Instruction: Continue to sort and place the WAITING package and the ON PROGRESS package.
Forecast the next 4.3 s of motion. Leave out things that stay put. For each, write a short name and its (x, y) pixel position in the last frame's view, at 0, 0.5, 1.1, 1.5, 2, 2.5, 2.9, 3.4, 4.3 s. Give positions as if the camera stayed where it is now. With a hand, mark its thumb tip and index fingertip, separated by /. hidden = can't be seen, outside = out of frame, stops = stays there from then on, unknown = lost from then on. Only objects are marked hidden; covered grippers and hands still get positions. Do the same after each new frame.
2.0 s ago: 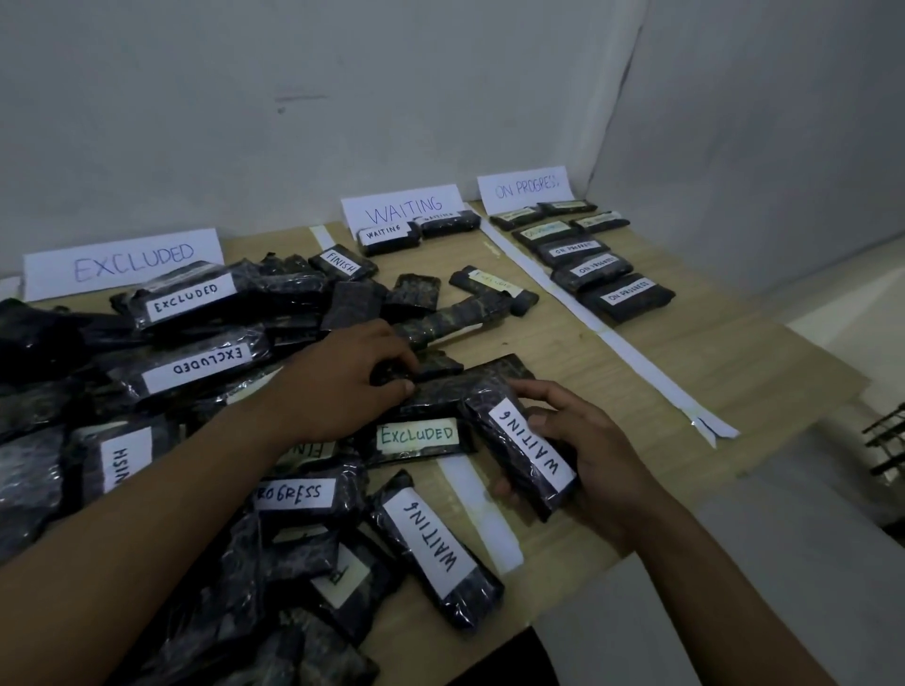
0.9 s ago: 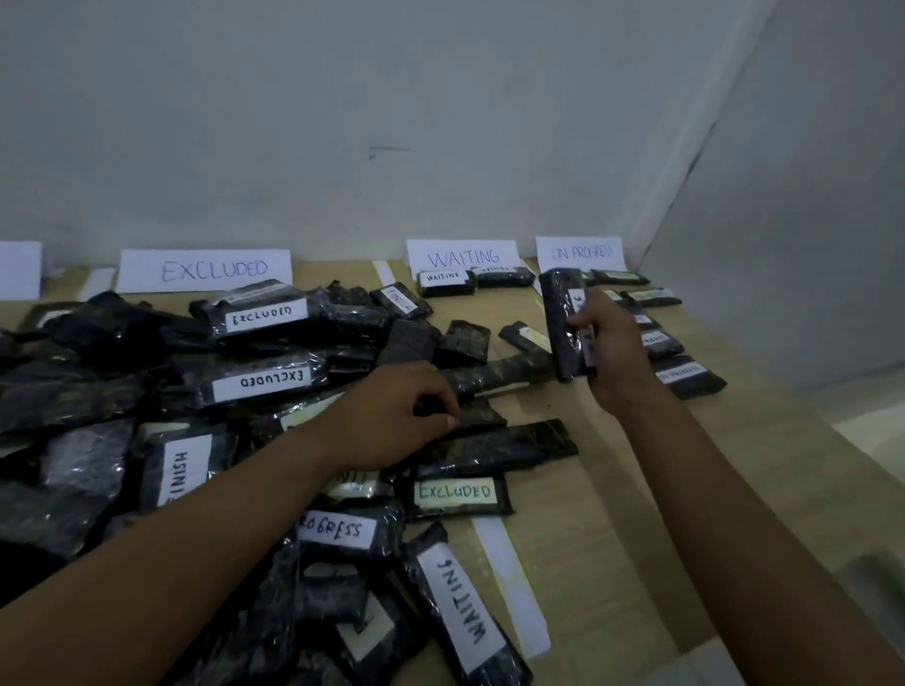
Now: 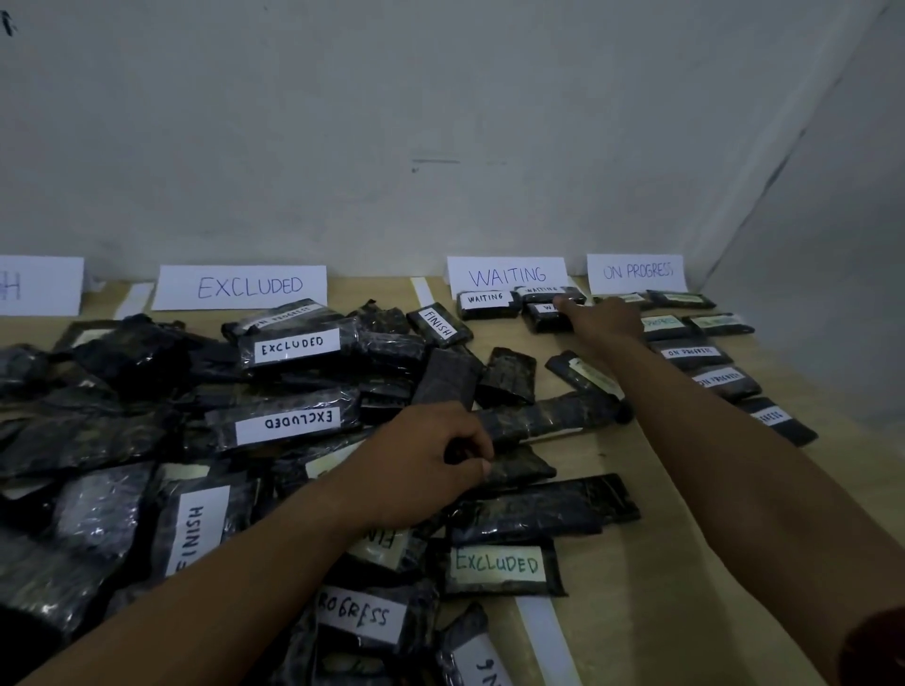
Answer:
black package, white WAITING label: (474, 653) (474, 653) (533, 625) (626, 367) (509, 315) (496, 307) (484, 313) (484, 317) (479, 319)
left hand: (492, 457)/(495, 454) (497, 477)/(499, 472) (492, 470)/(493, 465) (488, 459)/(490, 458) stops
right hand: (558, 293)/(602, 308) (530, 458)/(559, 468) outside/(502, 605) (612, 354)/(612, 337) (515, 317)/(542, 306) (519, 300)/(520, 295) (504, 303)/(502, 287) (499, 321)/(486, 311) (474, 311)/(478, 289)

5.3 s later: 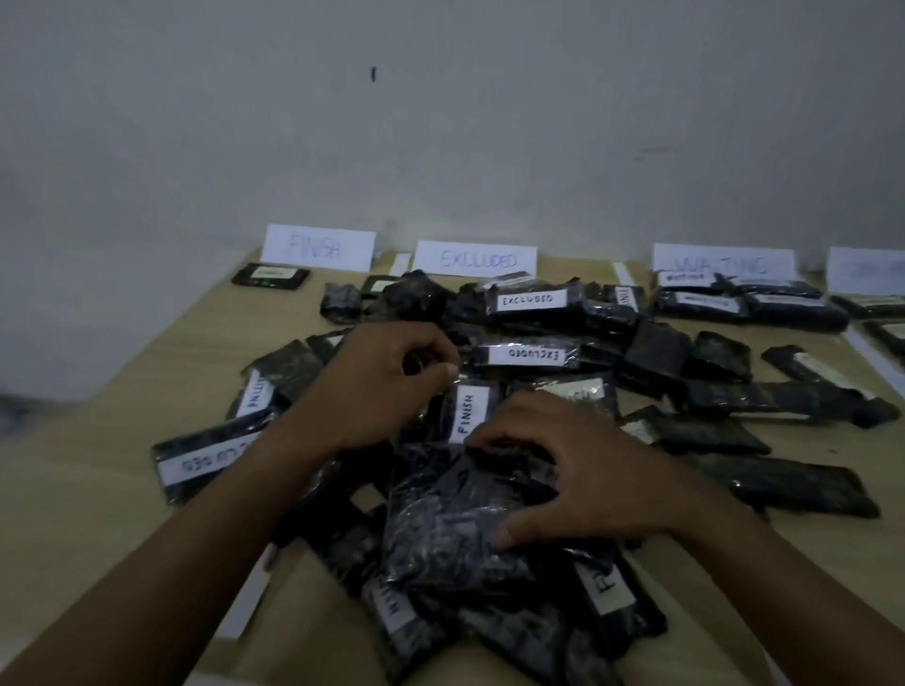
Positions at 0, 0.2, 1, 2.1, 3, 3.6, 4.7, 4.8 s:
large square black package, white EXCLUDED label: (464, 516) (466, 516) (527, 354) (681, 382) (659, 361) stops
black package, white ON PROGRESS label: (587, 498) (587, 498) (587, 498) (587, 498) (587, 498) (598, 507) outside outside
left hand: (452, 362)/(459, 366) (445, 413)/(451, 416) (444, 407)/(457, 404) (577, 384)/(583, 390) (572, 389)/(577, 394) (575, 388)/(580, 395) outside outside
right hand: (486, 535)/(456, 432) (491, 571)/(452, 411) (582, 319)/(543, 326) (725, 386)/(723, 340) (670, 371)/(715, 340) (620, 529)/(632, 473) outside outside

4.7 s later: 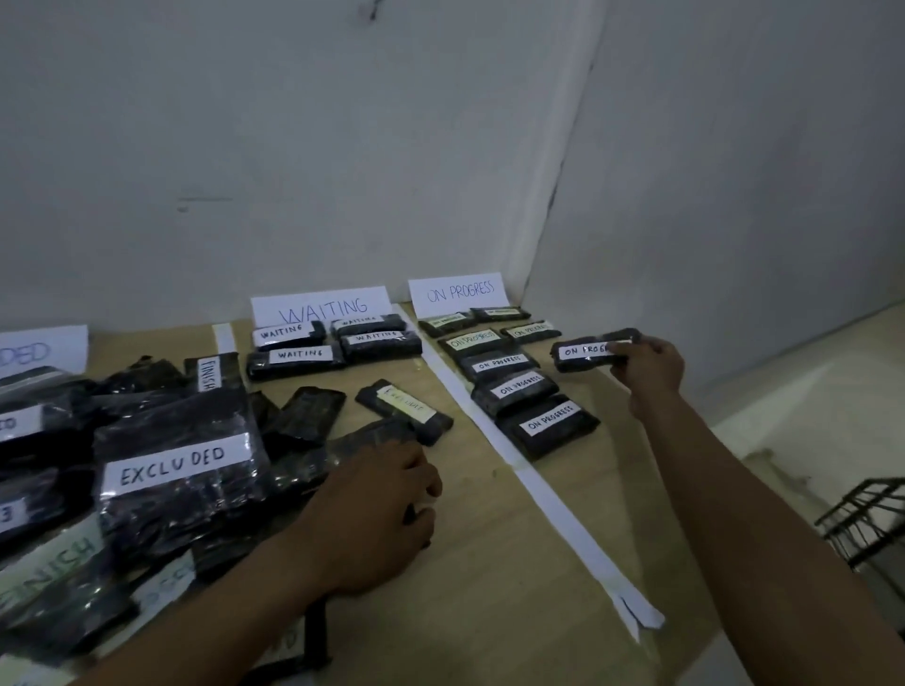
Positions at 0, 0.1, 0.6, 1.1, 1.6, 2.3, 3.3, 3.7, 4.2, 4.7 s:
black package, white ON PROGRESS label: (597, 349) (590, 347) (639, 393) (579, 465) (578, 464) hidden hidden hidden (585, 461) (585, 461)
wide black package, yellow ON PROGRESS label: outside outside outside outside outside outside outside outside (37, 591) (579, 335)
left hand: (443, 498)/(447, 486) (441, 497)/(446, 482) (438, 503)/(439, 498) (432, 508)/(425, 520) (383, 518)/(383, 520) outside outside outside outside (435, 466)/(440, 455)
right hand: (603, 346)/(626, 336) (597, 342)/(615, 329) (652, 375)/(652, 375) (609, 442)/(620, 439) (603, 446)/(624, 442) outside outside outside (96, 553)/(132, 500) (590, 331)/(596, 321)

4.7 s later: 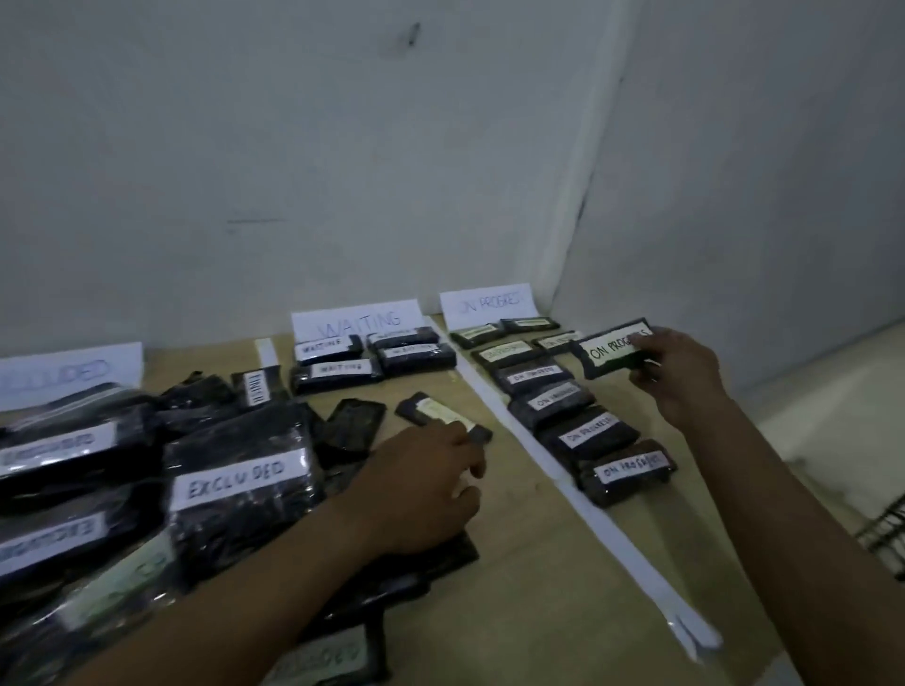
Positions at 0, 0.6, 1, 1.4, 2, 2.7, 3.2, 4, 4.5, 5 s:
wide black package, yellow ON PROGRESS label: (617, 347) (580, 360) stops
black package, yellow WAITING label: (349, 429) (349, 429) (349, 429) (349, 429) (336, 415) (357, 418) (195, 532) (153, 549) (185, 565) (185, 565)
black package, yellow FINISH label: outside outside outside outside outside outside outside outside outside (78, 661)
slim black package, yellow ON PROGRESS label: (213, 619) (213, 619) (213, 619) (213, 619) (213, 619) (213, 619) (213, 619) (213, 619) (213, 619) (148, 602)
left hand: (481, 480)/(483, 468) (475, 484)/(472, 489) (471, 470)/(473, 475) (312, 546)/(323, 537) (189, 618)/(203, 616) (185, 629)/(202, 623) (65, 615)/(77, 624) outside/(87, 671) outside outside
right hand: (626, 342)/(632, 332) (591, 349)/(598, 361) (574, 341)/(577, 337) (396, 475)/(386, 450) (328, 447)/(320, 402) (376, 373)/(365, 366) (170, 465)/(162, 442) (224, 601)/(180, 575) (191, 683)/(176, 600) (118, 602)/(113, 572)

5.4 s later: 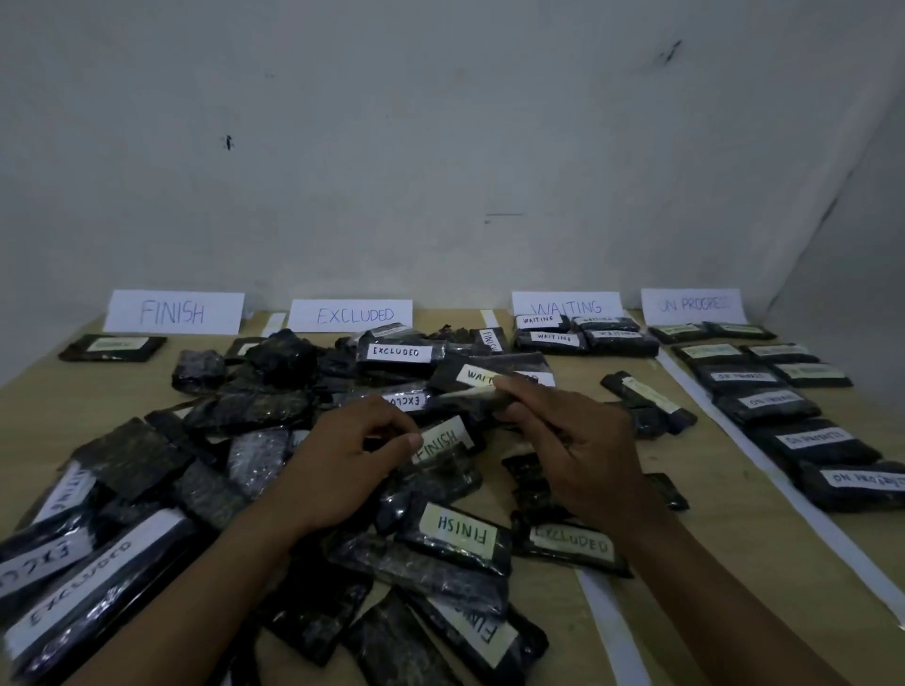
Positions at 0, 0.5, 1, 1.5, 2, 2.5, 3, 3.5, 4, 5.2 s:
slim black package, yellow ON PROGRESS label: (481, 397) (758, 387) (876, 383) (829, 397) stops
black package, white FINISH label: (325, 479) (325, 479) hidden hidden hidden hidden (316, 480) (265, 468) (228, 463) hidden
black package, white ON PROGRESS label: (250, 410) (250, 410) (250, 410) (250, 410) (250, 410) (250, 410) (250, 410) (246, 410) (242, 410) (423, 320)
left hand: (417, 435)/(420, 440) (645, 429)/(633, 432) (715, 462)/(703, 460) (706, 459)/(705, 459) (684, 405)/(694, 411) (388, 439)/(392, 440) (312, 472)/(324, 432) (259, 456)/(259, 414) (197, 457)/(199, 437) (296, 418)/(304, 417)
right hand: (518, 401)/(509, 366) (759, 398)/(828, 341) (874, 381)/outside (840, 386)/(854, 387) (769, 384)/(768, 369) (433, 465)/(427, 442) (429, 489)/(405, 404) (379, 466)/(370, 444) (294, 423)/(255, 362) (444, 366)/(417, 328)

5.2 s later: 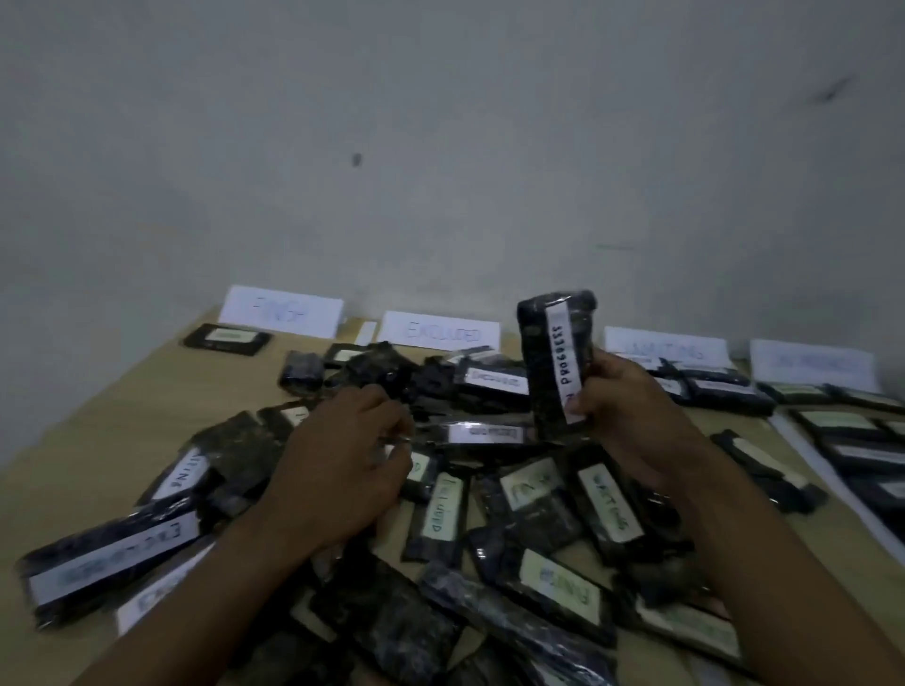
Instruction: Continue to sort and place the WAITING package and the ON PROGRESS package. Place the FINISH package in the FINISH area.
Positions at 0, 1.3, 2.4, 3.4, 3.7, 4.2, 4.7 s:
black package, white ON PROGRESS label: (560, 364) outside outside hidden hidden hidden hidden
mottled black package, yellow EXCLUDED label: hidden hidden (403, 429) (346, 394) (351, 402) (350, 421) (355, 412)
small dark wrapped package: (318, 551) (318, 551) (318, 551) (318, 551) (318, 551) (318, 551) (307, 515)
left hand: (409, 443)/(412, 441) outside (637, 525)/(633, 510) (310, 515)/(312, 478) (317, 507)/(317, 474) (270, 493)/(287, 476) (228, 485)/(250, 461)
right hand: (560, 408)/(534, 364) outside (638, 479)/(640, 464) (360, 374)/(347, 368) (367, 366)/(347, 356) (353, 394)/(344, 373) (336, 526)/(337, 491)

